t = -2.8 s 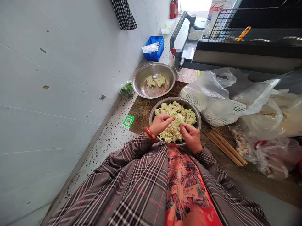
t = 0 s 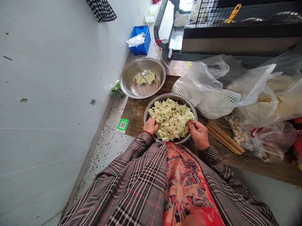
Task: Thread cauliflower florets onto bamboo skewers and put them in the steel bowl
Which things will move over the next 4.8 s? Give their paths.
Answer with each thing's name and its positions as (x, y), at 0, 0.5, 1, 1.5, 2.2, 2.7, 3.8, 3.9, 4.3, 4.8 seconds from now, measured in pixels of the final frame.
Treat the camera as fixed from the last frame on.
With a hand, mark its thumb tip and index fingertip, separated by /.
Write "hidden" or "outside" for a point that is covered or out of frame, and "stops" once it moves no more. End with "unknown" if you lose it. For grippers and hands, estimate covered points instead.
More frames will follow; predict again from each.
bamboo skewer with cauliflower: (187, 119) (175, 125) (170, 129) (173, 127) (173, 127) (174, 128) (173, 128) stops
pale green cauliflower floret: hidden (155, 117) (156, 118) (161, 117) (164, 117) (164, 118) (164, 119) (164, 120) (164, 121) (166, 123)
left hand: (158, 125)/(157, 124) (159, 121)/(157, 112) (158, 117)/(156, 116) (159, 119)/(159, 116) (163, 119)/(160, 117) (163, 120)/(160, 117) (163, 121)/(160, 121) (164, 121)/(161, 122) (164, 122)/(161, 123) (164, 122)/(165, 121)
right hand: (189, 122)/(187, 124) (178, 128)/(176, 131) (173, 133)/(172, 136) (176, 131)/(174, 132) (177, 132)/(176, 134) (178, 132)/(176, 135) (176, 133)/(175, 135) (176, 133)/(174, 135) (176, 133)/(174, 133) (173, 131)/(172, 135)

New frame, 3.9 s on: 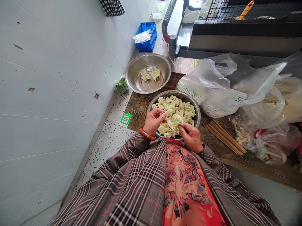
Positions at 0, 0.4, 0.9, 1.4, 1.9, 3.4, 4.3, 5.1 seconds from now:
pale green cauliflower floret: (168, 113) (169, 114) (170, 117) (169, 117) (172, 117) (173, 118) hidden hidden
left hand: (169, 114)/(165, 115) (169, 115)/(166, 117) (169, 115)/(169, 115) (168, 113)/(168, 118) (170, 116)/(168, 122) (171, 118)/(169, 123) (154, 120)/(156, 121) (156, 112)/(156, 112)

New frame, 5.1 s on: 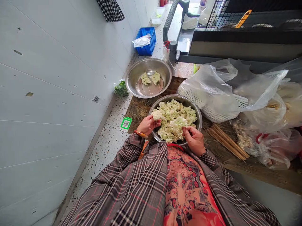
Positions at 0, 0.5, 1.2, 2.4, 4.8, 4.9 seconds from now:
bamboo skewer with cauliflower: (179, 125) (178, 126) (183, 124) (189, 135) stops
thick-stemmed cauliflower floret: (157, 115) (168, 118) (167, 115) (179, 120) (171, 117) (172, 117)
left hand: (158, 118)/(158, 117) (167, 118)/(166, 122) (164, 115)/(164, 118) (178, 126)/(175, 124) (174, 121)/(171, 111) (174, 122)/(172, 111)
right hand: (184, 129)/(183, 134) (182, 131)/(182, 135) (186, 128)/(185, 131) (180, 124)/(178, 118) unknown

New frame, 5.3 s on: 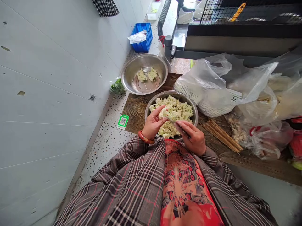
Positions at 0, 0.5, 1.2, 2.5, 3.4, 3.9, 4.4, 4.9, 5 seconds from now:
thick-stemmed cauliflower floret: (168, 114) (169, 116) (170, 115) (171, 118) (171, 120) (172, 118) (166, 119) (156, 123) (157, 121)
steel cleaver: (180, 129) (174, 128) (175, 125) (179, 124) (178, 125) (187, 119) (211, 120) (196, 133) (198, 128)
left hand: (168, 119)/(166, 106) (171, 122)/(169, 108) (172, 120)/(170, 108) (176, 122)/(176, 113) (175, 125)/(178, 116) (173, 120)/(174, 114) (166, 120)/(165, 119) (161, 122)/(158, 121) (161, 123)/(160, 122)
right hand: (182, 133)/(177, 123) (182, 133)/(175, 122) (181, 132)/(175, 119) (178, 129)/(176, 122) (178, 130)/(174, 125) (182, 126)/(180, 126) (202, 128)/(201, 127) (198, 141)/(198, 137) (199, 136)/(197, 134)

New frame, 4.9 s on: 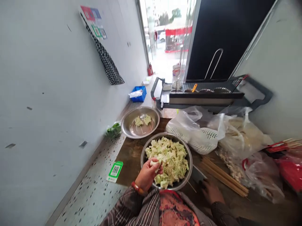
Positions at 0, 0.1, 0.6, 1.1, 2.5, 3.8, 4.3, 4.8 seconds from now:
bamboo skewer with cauliflower: (182, 175) (182, 175) hidden hidden (175, 160) (175, 161) (172, 165) (173, 165)
thick-stemmed cauliflower floret: (156, 164) (157, 162) (161, 166) (162, 167) (151, 161) (160, 155) (160, 152) (162, 151)
steel cleaver: (198, 175) (198, 169) hidden hidden hidden (204, 174) stops
left hand: (160, 163)/(158, 162) (161, 164)/(160, 163) (164, 170)/(164, 171) (163, 170)/(160, 171) (153, 161)/(151, 160) (159, 155)/(159, 153) (160, 153)/(157, 152) (162, 153)/(158, 153)
right hand: (203, 187)/(201, 182) (201, 178)/(199, 176) (166, 166)/(163, 169) (166, 170)/(162, 171) (179, 160)/(177, 159) (179, 166)/(180, 170) (176, 171)/(178, 177) (177, 170)/(180, 177)

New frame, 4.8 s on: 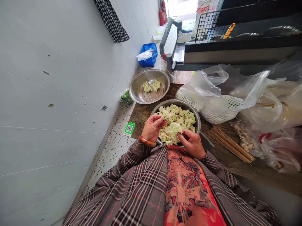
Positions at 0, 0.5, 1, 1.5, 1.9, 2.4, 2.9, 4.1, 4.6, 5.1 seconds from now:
thick-stemmed cauliflower floret: (164, 117) (166, 117) (163, 117) (163, 118) (164, 117) (166, 119) (167, 120) (166, 121) (169, 121) (168, 119)
left hand: (164, 119)/(160, 118) (164, 120)/(161, 119) (163, 120)/(159, 119) (163, 120)/(159, 119) (164, 121)/(160, 120) (165, 122)/(162, 121) (166, 123)/(164, 123) (165, 119)/(166, 124) (169, 122)/(167, 128) (168, 122)/(169, 117)
right hand: (179, 135)/(181, 140) (179, 135)/(180, 139) (178, 135)/(181, 141) (178, 135)/(181, 141) (178, 135)/(182, 142) (178, 135)/(182, 142) (179, 135)/(182, 142) (176, 135)/(173, 134) (177, 134)/(174, 134) (177, 131)/(174, 131)

